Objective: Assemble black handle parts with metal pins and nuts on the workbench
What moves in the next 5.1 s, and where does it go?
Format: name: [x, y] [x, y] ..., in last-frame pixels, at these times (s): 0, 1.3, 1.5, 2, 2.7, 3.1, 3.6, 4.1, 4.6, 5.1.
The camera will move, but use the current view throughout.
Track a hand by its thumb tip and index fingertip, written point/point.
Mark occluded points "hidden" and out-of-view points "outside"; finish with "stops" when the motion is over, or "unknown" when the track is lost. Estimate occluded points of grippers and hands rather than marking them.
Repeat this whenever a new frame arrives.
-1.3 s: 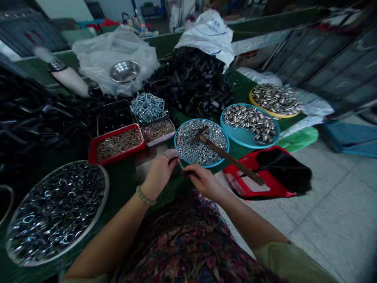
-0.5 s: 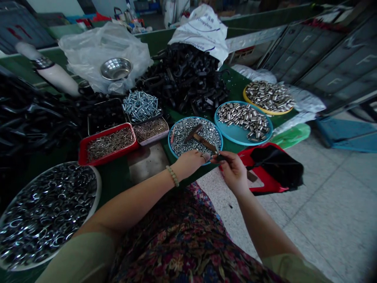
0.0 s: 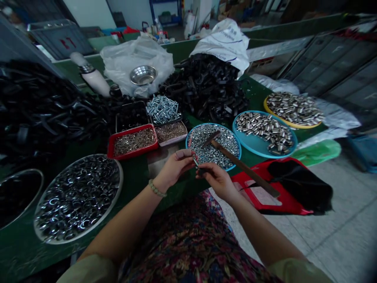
bolt with black fitting: [197, 167] [172, 162] [171, 163] [171, 172] [171, 181] [175, 184] [159, 175] hidden hidden hidden
curved black handle arm: hidden hidden [94, 122] [138, 177] [156, 175] [162, 181] [156, 175] [164, 168] stops
left hand: [195, 159]/[194, 154] [94, 120]/[91, 112] [99, 124]/[96, 114] [147, 171]/[156, 159] [168, 176]/[167, 163] [173, 189]/[167, 167] [160, 177]/[154, 157] [165, 175]/[169, 164] [166, 175]/[162, 159] [166, 174]/[162, 158]
right hand: [204, 173]/[199, 168] [177, 167]/[174, 162] [179, 171]/[167, 166] [181, 182]/[167, 178] [177, 186]/[170, 181] [176, 187]/[175, 176] [160, 179]/[166, 173] [137, 137]/[138, 138] [167, 156]/[167, 158] [167, 162]/[168, 163]

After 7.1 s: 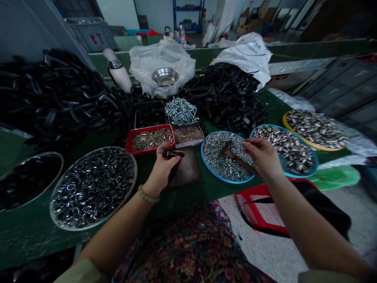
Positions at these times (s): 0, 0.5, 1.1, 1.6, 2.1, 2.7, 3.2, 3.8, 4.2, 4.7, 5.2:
curved black handle arm: [173, 155] [165, 160] [167, 162] [174, 162] [166, 181] [163, 160] [163, 161] [171, 183] [177, 169] [173, 180] [166, 165]
forked black handle arm: hidden hidden hidden hidden [215, 107] [167, 170] [178, 154] [193, 187] [199, 199] [185, 176] [177, 160]
silver metal sleeve: [243, 144] [176, 157] [176, 158] [174, 145] [167, 168] [169, 160] [171, 153] [172, 160] [180, 167] [173, 162] [180, 164]
left hand: [181, 156]/[168, 144] [174, 162]/[158, 145] [175, 163]/[163, 142] [175, 150]/[175, 149] [167, 161]/[167, 163] [160, 143]/[161, 143] [176, 165]/[177, 157] [176, 165]/[178, 166] [179, 173]/[174, 174] [177, 168]/[177, 160] [173, 172]/[178, 170]
right hand: [245, 143]/[247, 141] [178, 155]/[178, 152] [173, 147]/[180, 154] [190, 119]/[189, 121] [213, 107]/[210, 105] [171, 177]/[159, 171] [170, 158]/[173, 148] [185, 157]/[187, 168] [180, 163]/[186, 175] [189, 147]/[179, 159] [161, 137]/[159, 137]

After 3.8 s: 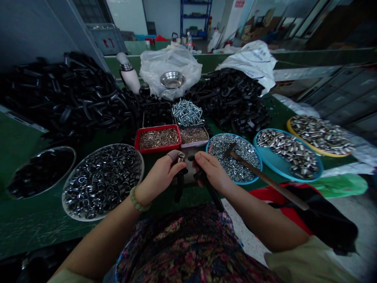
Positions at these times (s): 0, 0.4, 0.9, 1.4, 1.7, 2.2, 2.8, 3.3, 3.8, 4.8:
wooden-handled hammer: [260, 174] [260, 174] [260, 174] [260, 174] [260, 174] [260, 174] [260, 174] [218, 154] [189, 156] hidden
curved black handle arm: [180, 179] [184, 167] [181, 176] [173, 163] [176, 171] [176, 171] [182, 170] [186, 171] [182, 168] [179, 169]
forked black handle arm: [204, 179] [210, 191] [195, 171] [185, 158] [180, 158] [180, 158] [186, 158] [189, 157] [177, 161] [192, 169]
silver metal sleeve: [181, 157] [187, 165] [181, 160] [187, 162] [190, 164] [190, 164] [190, 163] [190, 163] hidden hidden
left hand: [185, 162]/[186, 163] [188, 170]/[182, 171] [186, 165]/[186, 158] [180, 170]/[184, 169] [165, 135]/[168, 135] [163, 134]/[165, 128] [178, 161]/[182, 148] [182, 167]/[186, 162] [177, 172]/[175, 150] [186, 140]/[185, 141]
right hand: [195, 154]/[195, 165] [190, 160]/[195, 172] [198, 146]/[187, 156] [168, 136]/[167, 136] [181, 137]/[176, 134] [193, 157]/[194, 158] [214, 156]/[213, 148] [221, 162]/[215, 155] [196, 165]/[190, 157] [195, 135]/[195, 134]

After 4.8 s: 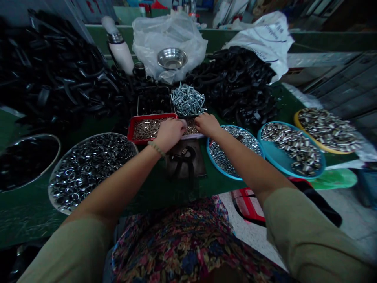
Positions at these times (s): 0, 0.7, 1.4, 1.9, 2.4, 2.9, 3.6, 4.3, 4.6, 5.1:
wooden-handled hammer: hidden [259, 170] [259, 170] [245, 156] [208, 147] [206, 143] [219, 151] [228, 154] [224, 156] [222, 157]
curved black handle arm: [177, 164] [177, 164] [180, 160] [184, 160] [180, 158] [179, 158] [176, 163] [181, 163] [183, 159] [183, 159]
left hand: [186, 132]/[184, 133] [190, 118]/[195, 117] [182, 157]/[184, 156] [182, 165]/[186, 160] [181, 168]/[183, 165] [182, 169]/[183, 165] [192, 125]/[191, 126] [187, 153]/[190, 151] [187, 157]/[188, 154] [186, 159]/[188, 156]
right hand: [196, 126]/[196, 125] [188, 147]/[187, 147] [192, 151]/[189, 147] [246, 160]/[249, 158] [208, 158]/[203, 145] [207, 155]/[201, 143] [220, 160]/[216, 149] [226, 161]/[222, 152] [222, 163]/[218, 154] [222, 165]/[218, 156]

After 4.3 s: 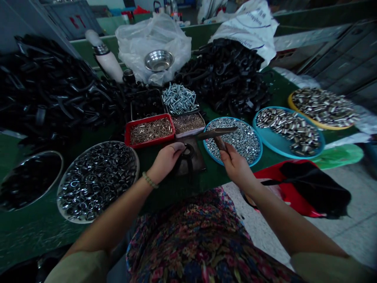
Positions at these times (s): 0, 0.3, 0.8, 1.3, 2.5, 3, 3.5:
wooden-handled hammer: [221, 144] [216, 147] [216, 149] [206, 157] [198, 153] [218, 153] [236, 153]
forked black handle arm: [190, 159] [189, 161] [190, 161] [189, 164] [187, 165] [178, 167] [178, 167]
left hand: [183, 149]/[186, 147] [184, 154]/[185, 150] [183, 156]/[185, 152] [183, 159]/[187, 154] [177, 172]/[178, 158] [150, 173]/[153, 162] [53, 160]/[52, 159]
right hand: [220, 152]/[216, 144] [217, 154]/[213, 146] [217, 156]/[213, 148] [210, 163]/[204, 152] [205, 165]/[199, 148] unknown

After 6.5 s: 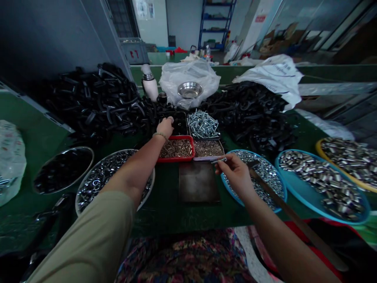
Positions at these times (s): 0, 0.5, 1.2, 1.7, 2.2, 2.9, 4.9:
silver bolt: [219, 160] [206, 174] [197, 190] [192, 188] [224, 193] [244, 197] [207, 181]
small black fitting: hidden [199, 171] [191, 195] [195, 198] [228, 205] [251, 211] [212, 189]
left hand: [174, 129]/[175, 124] [200, 174]/[199, 166] [195, 200]/[195, 194] [139, 173]/[139, 172] [229, 201]/[223, 182] [244, 187]/[240, 185] [132, 133]/[128, 126]
right hand: [217, 161]/[218, 161] [204, 176]/[203, 174] [197, 193]/[199, 189] [196, 200]/[193, 196] [235, 213]/[226, 200] [253, 216]/[248, 206] [215, 190]/[212, 184]

